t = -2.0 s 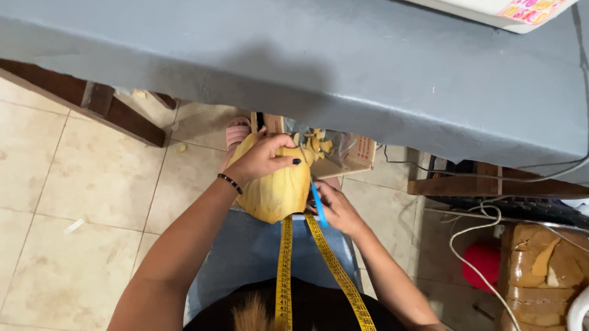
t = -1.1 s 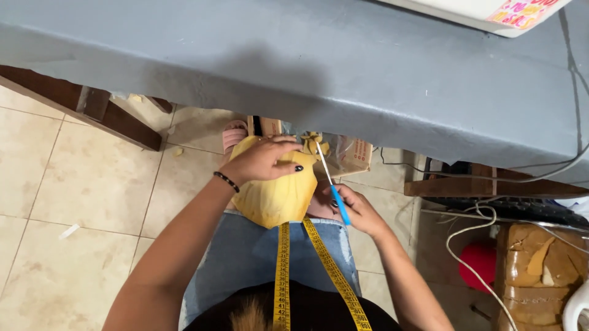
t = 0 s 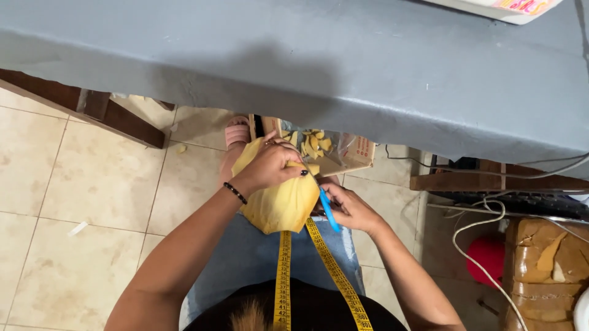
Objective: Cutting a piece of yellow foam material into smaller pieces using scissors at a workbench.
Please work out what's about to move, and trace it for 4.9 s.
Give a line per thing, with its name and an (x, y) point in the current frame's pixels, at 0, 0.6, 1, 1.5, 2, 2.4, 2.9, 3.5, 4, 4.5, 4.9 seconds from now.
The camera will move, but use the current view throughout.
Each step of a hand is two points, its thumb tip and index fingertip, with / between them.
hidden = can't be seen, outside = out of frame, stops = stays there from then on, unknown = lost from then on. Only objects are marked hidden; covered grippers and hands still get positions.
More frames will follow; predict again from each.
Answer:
large yellow foam piece: (279, 195) (278, 195) (278, 194) (278, 191) (280, 192) (296, 166) (274, 177) (268, 179) (268, 177) (263, 172) (265, 173)
blue-handled scissors: (322, 193) (322, 190) (325, 191) (326, 184) (352, 181) (351, 182) (344, 194) (318, 192) (326, 185) (321, 200) (317, 194)
left hand: (303, 173)/(301, 167) (303, 171)/(303, 164) (305, 168)/(303, 161) (301, 161)/(302, 160) (296, 220)/(301, 220) (278, 201)/(281, 197) (272, 180)/(264, 161) (269, 182)/(259, 167) (266, 177)/(257, 162) (257, 171)/(253, 160) (263, 176)/(256, 161)
right hand: (319, 214)/(316, 197) (323, 208)/(316, 198) (326, 208)/(321, 204) (328, 201)/(323, 199) (344, 193)/(332, 180) (337, 189)/(352, 171) (328, 214)/(343, 183) (315, 207)/(314, 187) (324, 202)/(320, 192) (317, 216)/(308, 208) (314, 210)/(311, 215)

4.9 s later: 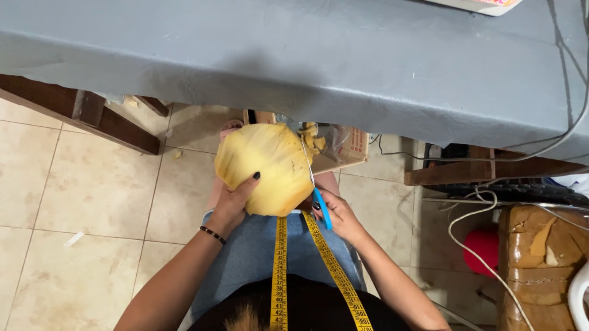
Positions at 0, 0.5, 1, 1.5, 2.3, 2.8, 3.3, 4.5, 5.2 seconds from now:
large yellow foam piece: (265, 168) (268, 174) (268, 169) (274, 173) (269, 169) (261, 160) (268, 158) (259, 170) (253, 153)
blue-handled scissors: (316, 188) (317, 188) (317, 189) (321, 191) (328, 199) (317, 212) (323, 193) (328, 192) (325, 181)
left hand: (262, 171)/(255, 158) (270, 180)/(259, 165) (266, 171)/(258, 159) (269, 177)/(262, 165) (265, 171)/(255, 155) (251, 170)/(245, 156) (264, 223)/(263, 234) (299, 175)/(296, 166) (301, 164)/(300, 161)
right hand: (313, 204)/(311, 209) (313, 201)/(308, 207) (311, 200)/(308, 206) (315, 203)/(313, 209) (329, 221)/(330, 203) (316, 231)/(311, 215) (322, 212)/(321, 196) (328, 215)/(327, 197) (324, 197)/(321, 193)

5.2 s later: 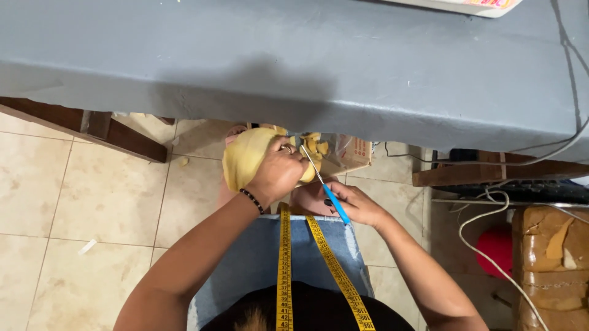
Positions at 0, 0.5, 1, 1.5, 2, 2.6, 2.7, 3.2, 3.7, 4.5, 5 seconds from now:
large yellow foam piece: (253, 159) (255, 154) (273, 181) (267, 177) (259, 171) (277, 186) (277, 187) (278, 188) (278, 192) (273, 183) (259, 183)
blue-handled scissors: (325, 187) (332, 183) (328, 183) (327, 183) (329, 182) (329, 193) (327, 192) (327, 186) (328, 187) (326, 183) (342, 189)
left hand: (301, 169)/(301, 166) (300, 155)/(302, 155) (307, 174)/(298, 169) (302, 173)/(293, 169) (301, 173)/(296, 167) (306, 182)/(294, 171) (306, 180)/(292, 170) (308, 181)/(294, 171) (309, 186)/(299, 176) (304, 182)/(301, 172) (295, 178)/(286, 166)
right hand: (323, 202)/(321, 198) (335, 196)/(331, 198) (332, 209)/(333, 181) (331, 202)/(330, 194) (332, 199)/(327, 194) (328, 215)/(328, 206) (328, 212)/(325, 206) (326, 203)/(323, 201) (328, 207)/(323, 204) (324, 198)/(322, 199) (347, 210)/(340, 187)

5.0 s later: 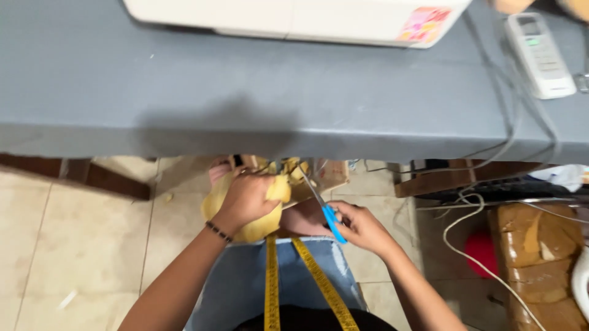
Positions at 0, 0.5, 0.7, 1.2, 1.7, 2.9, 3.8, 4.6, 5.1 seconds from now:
large yellow foam piece: (245, 210) (256, 225) (263, 227) (268, 227) (259, 222) (255, 192) (261, 199) (271, 211) (271, 216)
blue-handled scissors: (325, 208) (527, 138) (511, 88) (465, 46) (477, 49) stops
silver metal scissors: hidden outside outside outside outside (442, 245) (319, 166) (298, 190) (298, 192)
left hand: (279, 202)/(270, 191) (289, 219)/(272, 210) (296, 220)/(281, 207) (296, 222)/(277, 213) (291, 213)/(276, 201) (282, 201)/(266, 151) (295, 197)/(281, 176) (299, 187)/(289, 181) (298, 191)/(286, 189)
right hand: (331, 227)/(322, 206) (539, 166)/(549, 140) (539, 105)/(530, 108) (486, 52)/(452, 53) outside (443, 242)/(442, 221) (300, 180)/(310, 173) (297, 212)/(308, 201) (288, 214)/(300, 203)

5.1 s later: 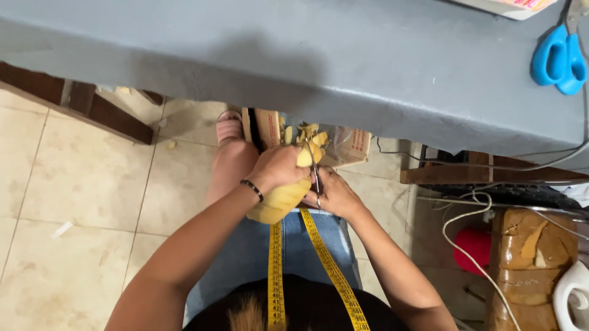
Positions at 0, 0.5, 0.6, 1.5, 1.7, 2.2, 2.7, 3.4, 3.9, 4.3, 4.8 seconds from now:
large yellow foam piece: (281, 191) (279, 185) (278, 185) (267, 175) (267, 177) (258, 169) (251, 157) (258, 159) (257, 156) (254, 157) (259, 159)
silver metal scissors: (316, 173) (314, 170) (313, 169) (313, 168) (329, 176) (318, 171) (319, 173) (320, 177) (317, 176) (323, 175) (326, 161)
left hand: (313, 171)/(300, 165) (308, 164)/(296, 155) (307, 165)/(295, 154) (295, 159)/(289, 142) (296, 163)/(292, 148) (298, 164)/(295, 153) (288, 148)/(291, 149) (296, 170)/(298, 152) (294, 169)/(295, 149) (296, 163)/(296, 144) (297, 171)/(304, 145)
right hand: (298, 192)/(310, 182) (302, 191)/(312, 195) (302, 192)/(311, 197) (305, 194)/(311, 196) (315, 202)/(325, 193) (306, 193)/(318, 192) (311, 199)/(317, 202) (311, 207)/(319, 199) (308, 203)/(317, 206) (313, 201)/(319, 205) (304, 177)/(312, 162)

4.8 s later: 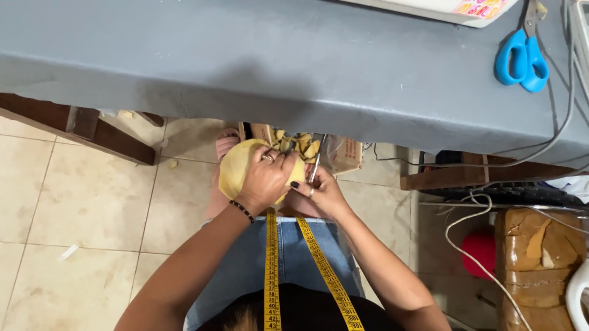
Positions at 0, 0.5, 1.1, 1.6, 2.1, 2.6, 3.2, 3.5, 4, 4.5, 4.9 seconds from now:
large yellow foam piece: (251, 171) (278, 163) (269, 183) (272, 184) (273, 183) (273, 184) (273, 184) (271, 183) (274, 183) (275, 189) (275, 189)
silver metal scissors: (315, 169) (327, 167) (320, 193) (306, 180) (308, 180) (309, 175) (310, 184) (306, 175) (323, 176) (313, 187) (310, 181)
left hand: (288, 180)/(293, 155) (290, 179)/(261, 129) (281, 170)/(280, 146) (287, 166)/(289, 147) (285, 164)/(286, 145) (286, 168)/(289, 147) (285, 161)/(286, 140) (279, 160)/(283, 142) (281, 160)/(283, 141) (284, 171)/(291, 156) (286, 168)/(290, 156)
right hand: (295, 186)/(303, 171) (298, 182)/(301, 171) (305, 217)/(316, 193) (293, 206)/(307, 203) (295, 205)/(308, 203) (299, 199)/(310, 195) (299, 208)/(317, 189) (291, 197)/(312, 191) (317, 201)/(324, 199) (300, 211)/(317, 196) (304, 212)/(316, 204)

